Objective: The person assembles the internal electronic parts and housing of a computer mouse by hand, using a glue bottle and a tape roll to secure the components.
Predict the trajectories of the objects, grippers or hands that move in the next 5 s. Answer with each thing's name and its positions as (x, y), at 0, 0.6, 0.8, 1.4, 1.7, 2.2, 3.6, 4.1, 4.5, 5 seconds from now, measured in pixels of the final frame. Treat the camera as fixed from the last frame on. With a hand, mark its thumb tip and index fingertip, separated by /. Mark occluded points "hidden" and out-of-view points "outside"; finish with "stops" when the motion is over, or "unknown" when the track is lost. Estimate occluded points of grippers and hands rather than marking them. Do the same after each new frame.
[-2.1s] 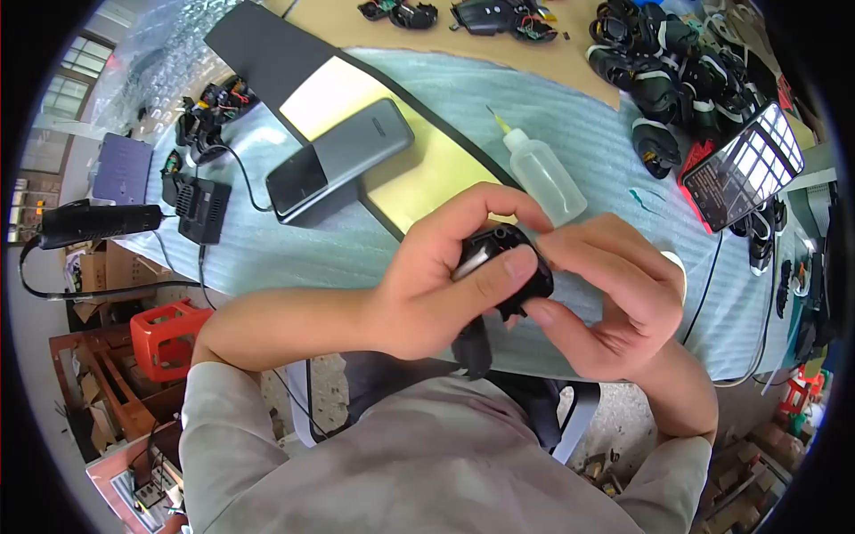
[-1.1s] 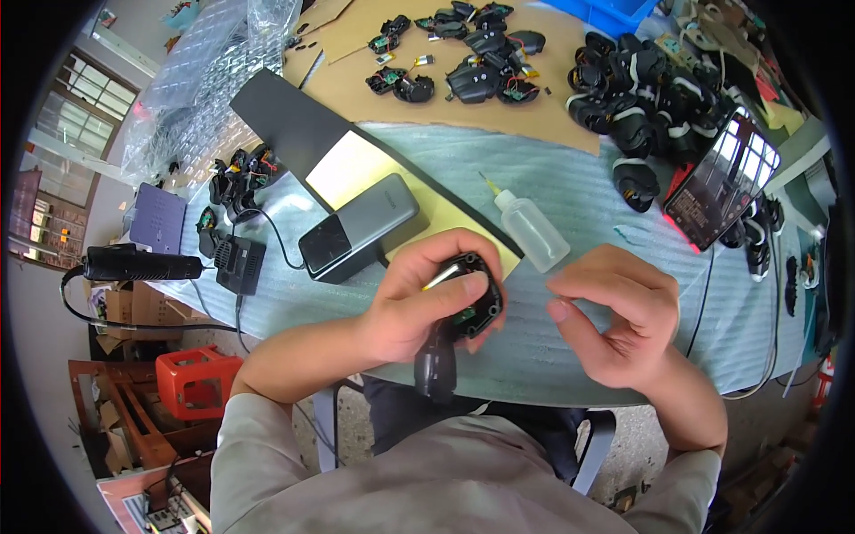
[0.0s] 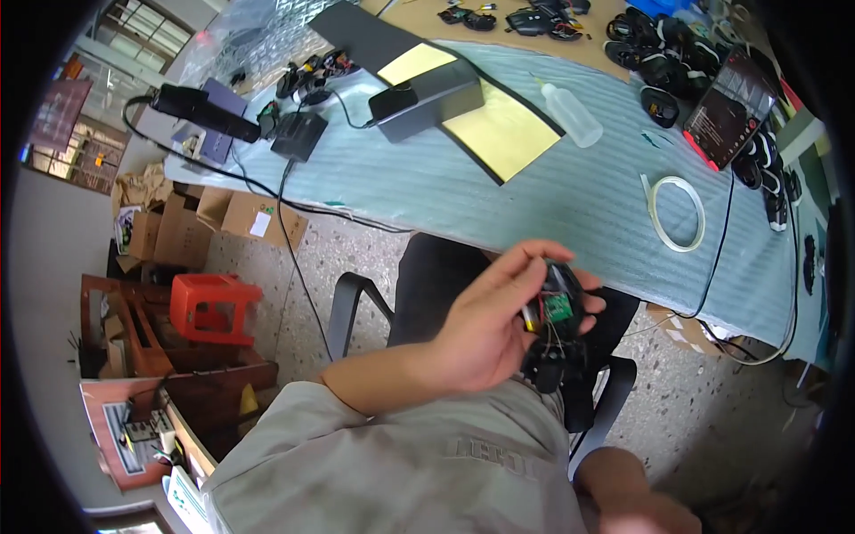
black computer mouse: (556, 320) (530, 334) (536, 330) (540, 374) (511, 331) (472, 257) (436, 259) stops
clear glue bottle with yellow nozzle: (572, 115) (572, 115) (572, 115) (572, 115) (572, 115) (638, 208) (537, 352) (543, 360) (554, 338) (555, 330)
left hand: (529, 258)/(561, 255) (485, 308)/(556, 270) (475, 291)/(543, 278) (512, 399)/(532, 409) (491, 318)/(544, 364) (449, 239)/(512, 247) (402, 253)/(473, 231) (392, 259)/(468, 235) (386, 258)/(463, 239) (387, 261)/(469, 250)

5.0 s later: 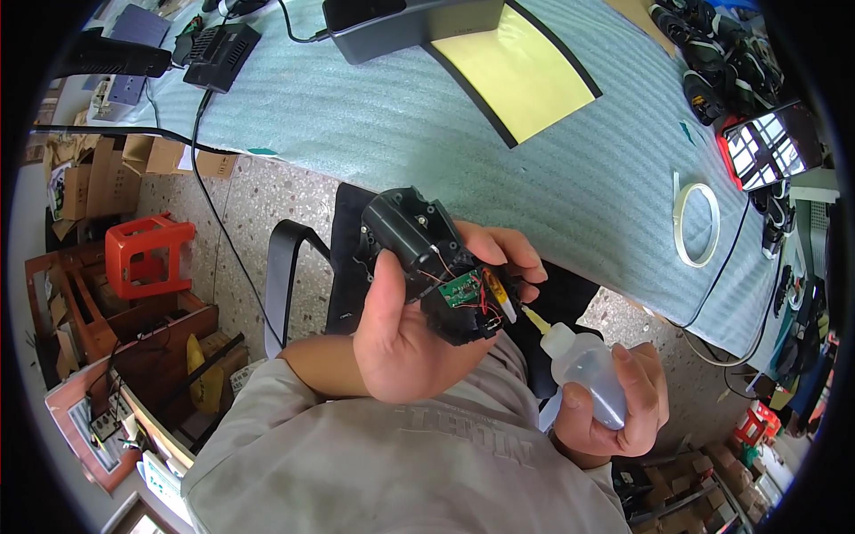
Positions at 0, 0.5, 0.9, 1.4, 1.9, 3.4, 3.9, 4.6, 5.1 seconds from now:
black computer mouse: (436, 267) (432, 269) (430, 262) (408, 252) (407, 256) (453, 277) (581, 417) (573, 322) (562, 327)
clear glue bottle with yellow nozzle: (586, 372) (589, 373) (610, 376) (590, 360) (529, 369) (671, 129) (665, 120) stops
left hand: (357, 253)/(491, 252) (355, 260)/(489, 255) (372, 243)/(492, 241) (354, 235)/(465, 223) (361, 241)/(467, 229) (400, 233)/(499, 267) (576, 410)/(570, 451) (511, 315)/(579, 279) (492, 322)/(565, 277)
right hand: (542, 384)/(617, 349) (547, 382)/(619, 349) (567, 411)/(652, 348) (557, 373)/(621, 331) (504, 385)/(544, 341) (655, 141)/(723, 114) (583, 441)/(598, 357) (539, 363)/(616, 295) (553, 350)/(600, 319)

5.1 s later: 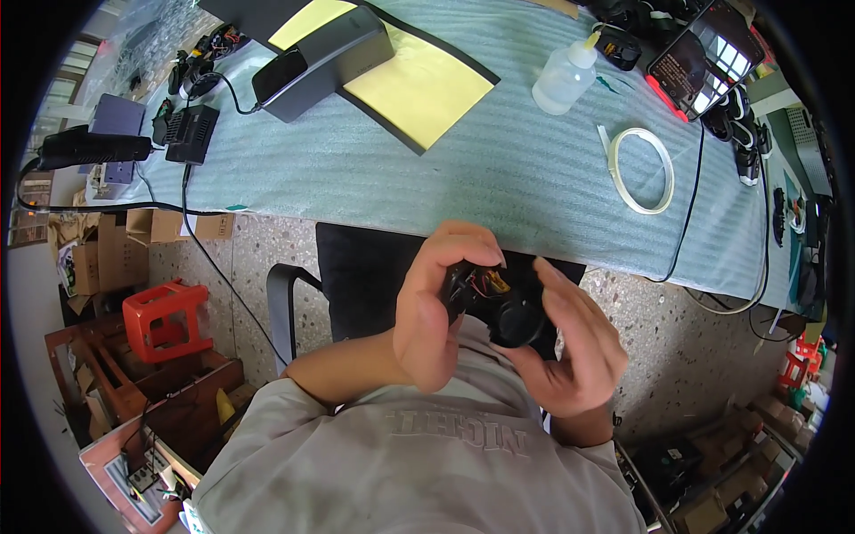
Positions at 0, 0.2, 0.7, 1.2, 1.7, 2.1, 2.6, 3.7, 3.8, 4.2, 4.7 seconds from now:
black computer mouse: (497, 302) (495, 315) (475, 341) (463, 330) (478, 354) (456, 356) (459, 384) (454, 364) (458, 362) (463, 360) (464, 314)
left hand: (408, 302)/(489, 254) (437, 276)/(509, 274) (397, 319)/(485, 304) (394, 350)/(455, 288) (390, 406)/(435, 344) (411, 377)/(436, 327) (379, 415)/(508, 323) (348, 401)/(491, 305) (337, 430)/(499, 298) (340, 472)/(480, 294) (368, 320)/(480, 259)
right hand: (509, 329)/(539, 287) (510, 373)/(492, 374) (454, 395)/(467, 404) (469, 357)/(507, 296) (498, 362)/(505, 288) (460, 402)/(486, 304) (452, 394)/(484, 343) (452, 387)/(482, 328) (451, 388)/(479, 328) (452, 391)/(495, 326) (464, 350)/(479, 308)

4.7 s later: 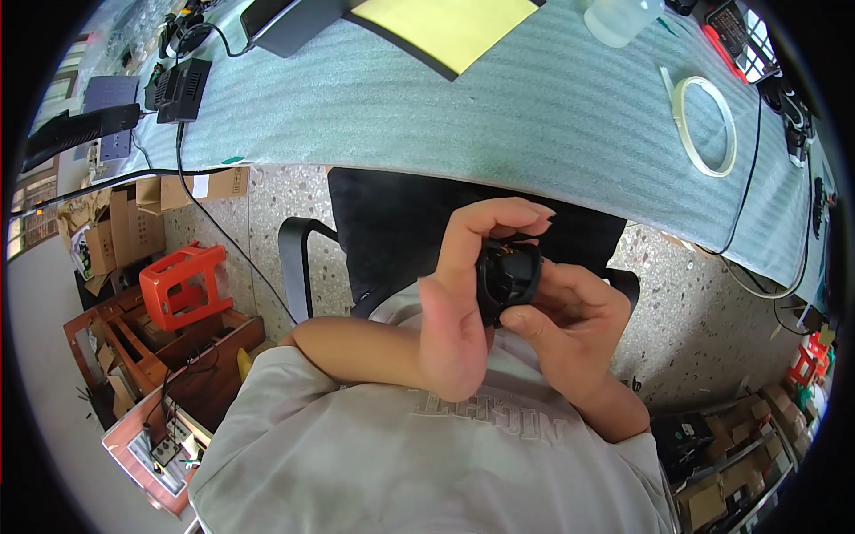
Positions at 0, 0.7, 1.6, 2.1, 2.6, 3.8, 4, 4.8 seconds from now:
black computer mouse: (508, 278) (500, 282) (531, 304) (571, 323) (560, 318) (453, 312) (465, 312) (456, 300)
left hand: (390, 290)/(528, 211) (407, 178)/(515, 241) (488, 232)/(576, 229) (541, 414)/(629, 249) (540, 339)/(552, 285) (436, 267)/(439, 280) (451, 274)/(444, 277) (446, 266)/(439, 268)
right hand: (503, 319)/(521, 269) (499, 325)/(565, 283) (514, 342)/(551, 303) (507, 357)/(571, 267) (566, 348)/(571, 275) unknown

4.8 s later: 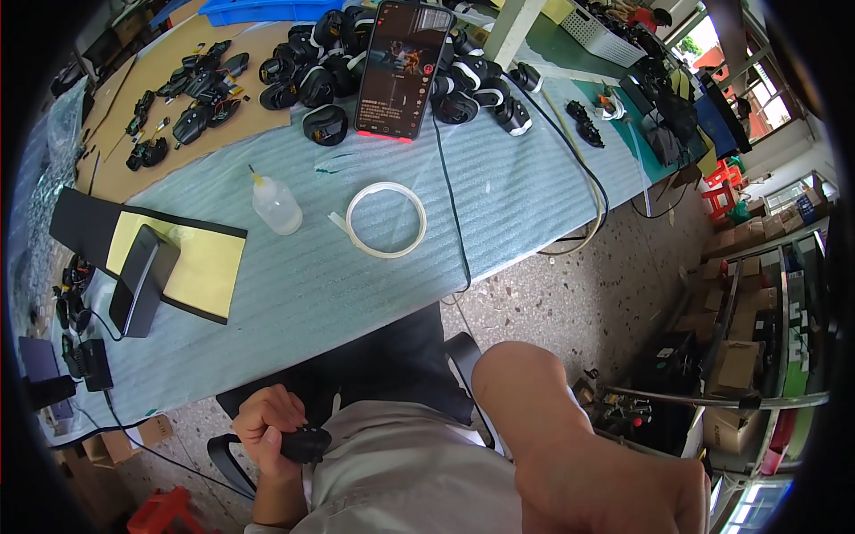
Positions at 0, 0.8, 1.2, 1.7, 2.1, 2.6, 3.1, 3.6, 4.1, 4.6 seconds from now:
black computer mouse: (305, 445) hidden hidden hidden hidden (348, 450) (333, 437) (307, 399) (333, 419) (327, 411)
left hand: (277, 429)/(289, 431) (413, 526)/(372, 498) (443, 531)/(435, 465) (451, 505)/(436, 464) (395, 480)/(400, 426) (308, 440)/(364, 431) (253, 417)/(324, 427) (332, 408)/(283, 383) (339, 426)/(309, 401) (304, 403)/(327, 377)

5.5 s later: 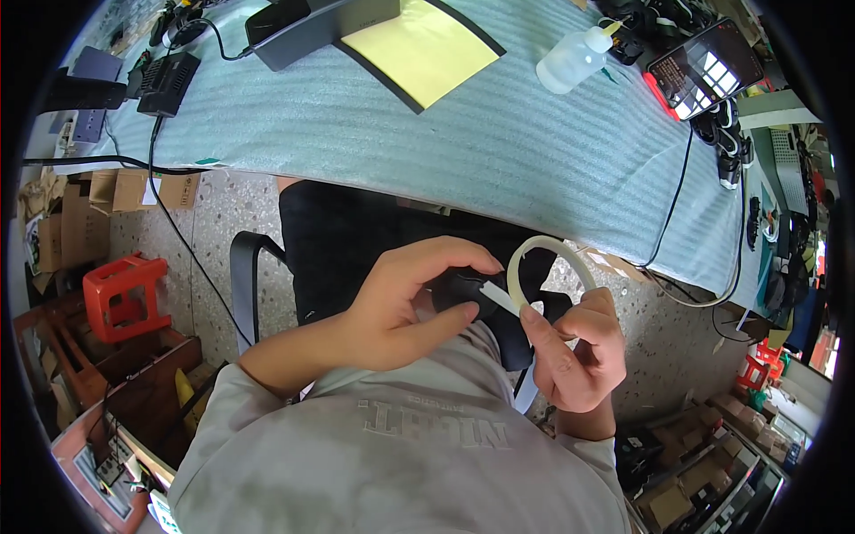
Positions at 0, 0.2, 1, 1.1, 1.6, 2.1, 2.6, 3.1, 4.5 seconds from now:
black computer mouse: (464, 292) (463, 296) (440, 306) (443, 314) (433, 316) (417, 340) (421, 341) (436, 319) (412, 284)
white tape roll: (552, 282) (543, 282) (552, 279) (553, 283) (515, 285) (506, 295) (502, 289) (516, 279) (511, 279)
left hand: (459, 310)/(487, 260) (455, 310)/(490, 264) (442, 291)/(459, 268) (437, 295)/(455, 277) (461, 353)/(463, 274) (427, 401)/(473, 262) (448, 408)/(486, 266) (452, 323)/(456, 273) (418, 275)/(426, 247)
right hand: (522, 331)/(523, 313) (510, 340)/(510, 316) (541, 323)/(504, 305) (529, 334)/(500, 312) (477, 342)/(485, 331) (473, 356)/(470, 345) (461, 353)/(474, 340) (490, 307)/(468, 309) (508, 333)/(470, 301)

